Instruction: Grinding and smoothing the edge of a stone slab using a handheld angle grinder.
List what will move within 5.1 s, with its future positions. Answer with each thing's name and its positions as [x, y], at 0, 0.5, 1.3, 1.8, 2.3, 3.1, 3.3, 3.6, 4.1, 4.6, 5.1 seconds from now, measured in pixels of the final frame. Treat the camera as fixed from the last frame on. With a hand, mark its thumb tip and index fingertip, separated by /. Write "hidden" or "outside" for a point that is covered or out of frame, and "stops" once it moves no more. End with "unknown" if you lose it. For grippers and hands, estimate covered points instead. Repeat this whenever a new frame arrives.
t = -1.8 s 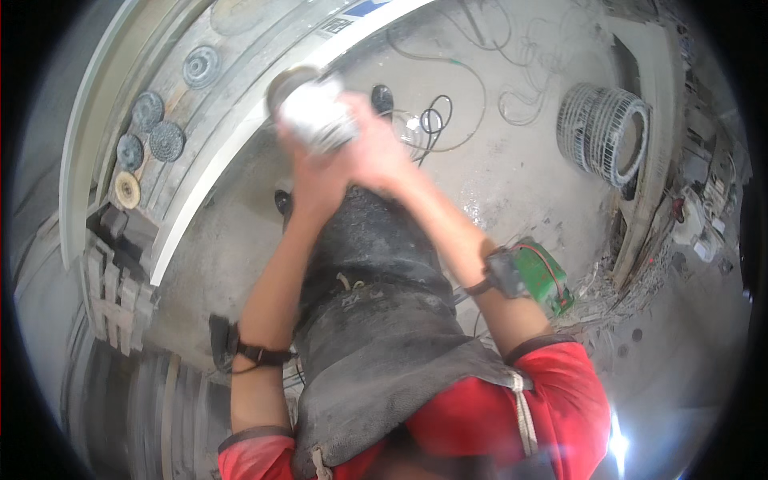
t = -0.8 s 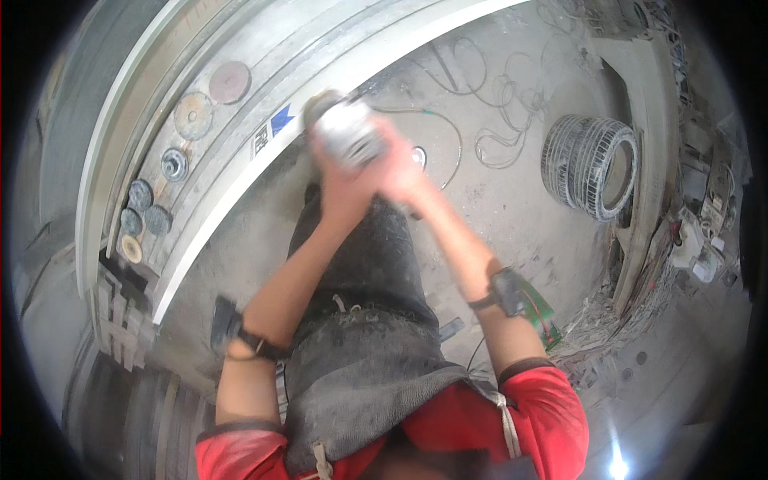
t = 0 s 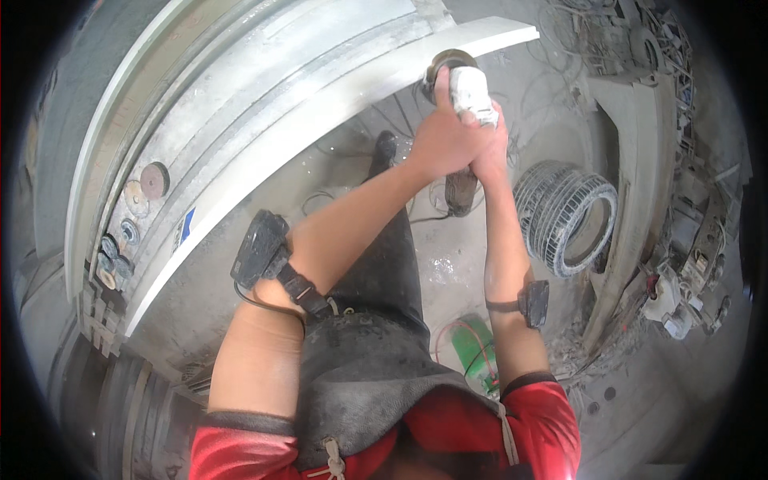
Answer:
dusty white angle grinder: [469, 108] [255, 215] [435, 116] [231, 241] [446, 102] [298, 183] [295, 192] [470, 95] [474, 86] [528, 76] [280, 193]
thin water hose with nozzle: [359, 222] [372, 212] [348, 218] [335, 222] hidden hidden hidden hidden hidden hidden hidden
left hand: [493, 130]/[429, 78] [281, 237]/[242, 208] [451, 142]/[411, 95] [256, 252]/[221, 227] [477, 130]/[417, 86] [327, 202]/[277, 177] [321, 206]/[279, 181] [497, 119]/[433, 80] [506, 107]/[458, 70] [549, 101]/[491, 53] [306, 210]/[257, 189]
right hand: [449, 118]/[470, 97] [267, 242]/[274, 197] [423, 128]/[439, 106] [243, 261]/[246, 223] [446, 129]/[466, 98] [306, 213]/[317, 162] [304, 222]/[314, 170] [461, 123]/[479, 88] [480, 114]/[486, 76] [530, 82]/[520, 68] [291, 223]/[294, 175]

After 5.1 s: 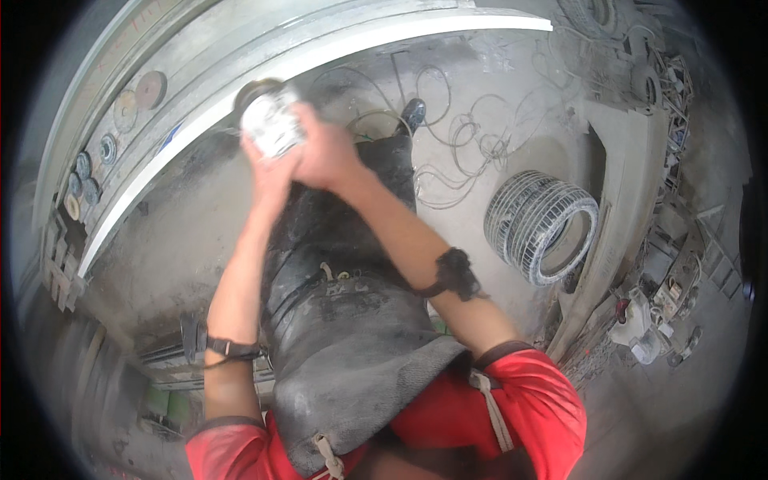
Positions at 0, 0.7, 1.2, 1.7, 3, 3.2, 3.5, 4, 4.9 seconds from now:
dusty white angle grinder: [272, 124] [525, 70] [271, 124] [410, 74] [581, 107] [579, 108] [580, 97] stops
thin water hose with nozzle: hidden hidden hidden hidden [507, 41] [521, 70] [526, 62] [532, 56] [533, 55]
left hand: [294, 146]/[249, 121] [545, 93]/[495, 46] [297, 146]/[254, 115] [428, 103]/[377, 64] [518, 55]/[510, 36] [542, 87]/[509, 62] [560, 88]/[515, 56] [566, 76]/[520, 53] [563, 75]/[525, 52]
right hand: [277, 154]/[293, 106] [513, 75]/[521, 70] [273, 154]/[290, 108] [406, 99]/[432, 71] [588, 90]/[570, 90] [579, 86]/[564, 95] [577, 72]/[563, 84] stops

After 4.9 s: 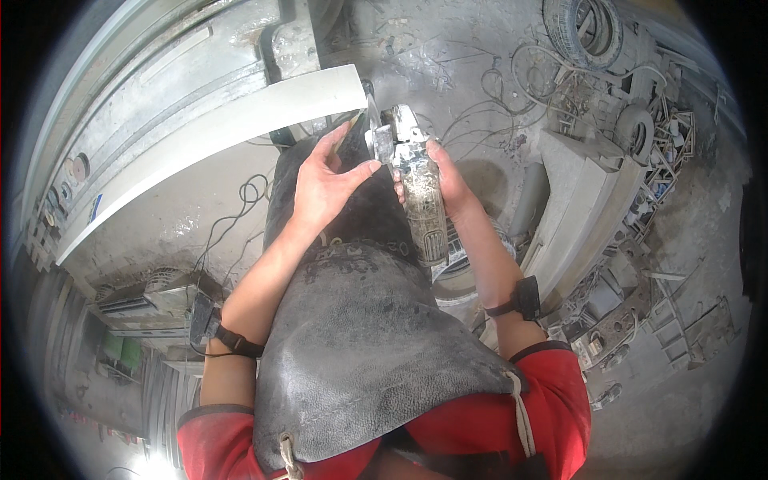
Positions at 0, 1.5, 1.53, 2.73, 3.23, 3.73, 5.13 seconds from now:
dusty white angle grinder: [416, 175] [411, 179] [412, 176] [397, 171] stops
left hand: [375, 165]/[345, 126] [370, 169]/[345, 135] [370, 168]/[345, 135] [358, 156]/[330, 122] [364, 154]/[338, 120] [364, 157]/[339, 124] [362, 157]/[335, 128]
right hand: [428, 139]/[397, 156] [425, 144]/[395, 158] [425, 144]/[395, 158] [404, 141]/[386, 150] [412, 135]/[384, 151] stops

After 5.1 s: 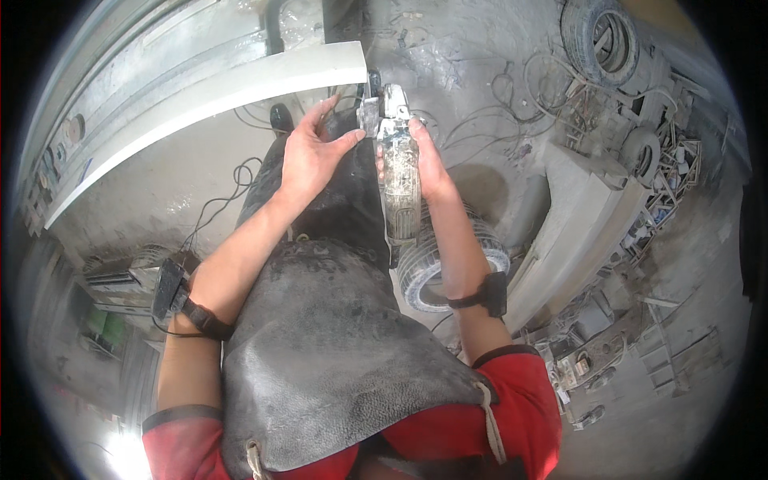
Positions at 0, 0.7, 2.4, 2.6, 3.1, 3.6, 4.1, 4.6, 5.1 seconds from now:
dusty white angle grinder: [396, 152] [394, 159] [372, 132] [381, 137] [370, 125] [369, 129] [379, 142] [380, 128] [373, 128]
thin water hose with nozzle: [326, 115] [329, 117] [302, 111] [301, 109] [301, 101] [300, 107] [300, 107] [295, 107] [294, 110]
left hand: [358, 137]/[333, 106] [356, 135]/[334, 100] [328, 145]/[308, 99] [325, 142]/[305, 95] [322, 139]/[302, 91] [324, 144]/[305, 94] stops
right hand: [413, 119]/[382, 134] [412, 122]/[383, 138] [368, 142]/[392, 118] [369, 146]/[394, 120] [355, 137]/[391, 115] [353, 143]/[387, 118] [376, 140]/[386, 125] [372, 131]/[391, 112] [358, 141]/[393, 119]

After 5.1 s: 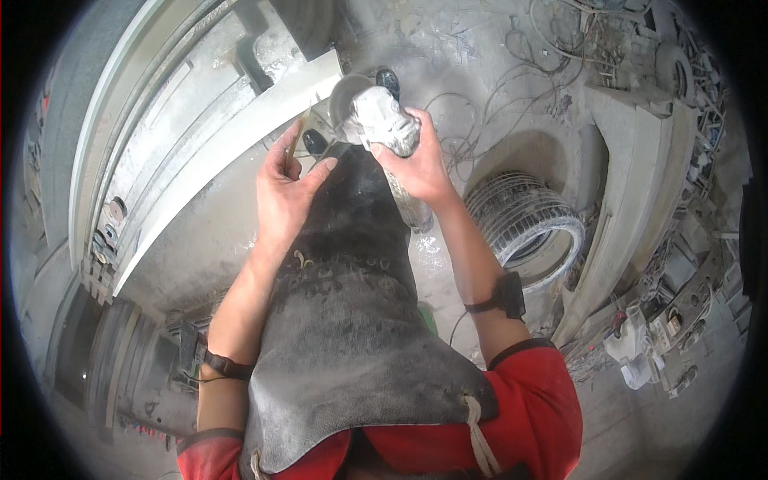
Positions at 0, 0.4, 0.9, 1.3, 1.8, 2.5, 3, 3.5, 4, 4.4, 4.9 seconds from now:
dusty white angle grinder: [384, 127] [381, 135] [382, 130] [390, 129] [392, 129] [401, 137] [399, 132] [411, 130] [407, 132] [404, 142] [388, 127]
left hand: [330, 163]/[298, 124] [332, 164]/[301, 124] [331, 162]/[301, 121] [306, 169]/[301, 123] [302, 172]/[298, 125] [303, 174]/[299, 127] [304, 176]/[299, 128] [306, 175]/[301, 128] [305, 175]/[300, 129] [301, 176]/[296, 129] [298, 175]/[294, 127]
right hand: [373, 146]/[403, 111] [369, 159]/[405, 119] [369, 159]/[403, 114] [382, 140]/[400, 111] [388, 125]/[392, 107] [392, 138]/[403, 114] [398, 125]/[402, 109] [412, 107]/[397, 114] [407, 116]/[405, 106] [397, 145]/[406, 120] [383, 148]/[404, 111]

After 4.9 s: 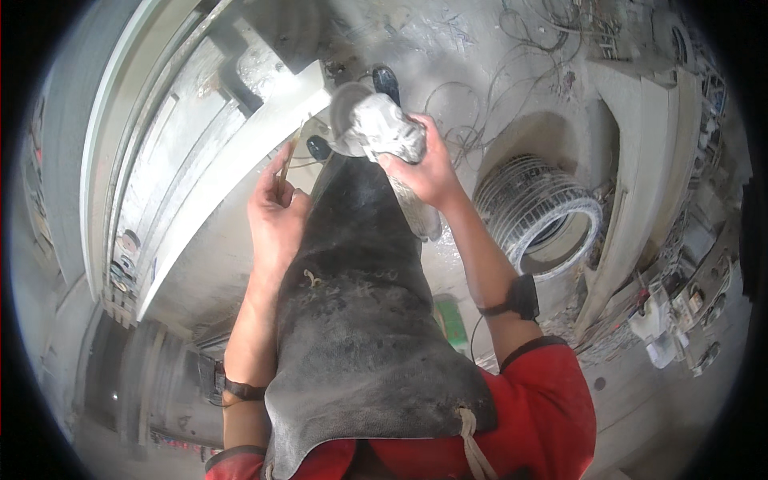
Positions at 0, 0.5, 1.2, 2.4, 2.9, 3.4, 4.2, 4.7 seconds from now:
dusty white angle grinder: [385, 137] [379, 139] [380, 138] [389, 140] [376, 138] [369, 134] [360, 173] [208, 250]
thin water hose with nozzle: [288, 158] [285, 156] [278, 150] [284, 147] [285, 151] [292, 162] [305, 180] hidden
left hand: [298, 198]/[288, 149] [290, 196]/[281, 150] [273, 170]/[272, 147] [279, 169]/[281, 145] [283, 170]/[288, 145] unknown
right hand: [382, 159]/[400, 117] [374, 164]/[396, 117] [376, 159]/[386, 122] [381, 156]/[399, 115] [367, 172]/[398, 120] [360, 168]/[397, 118] [361, 211]/[387, 142] [214, 287]/[210, 232]

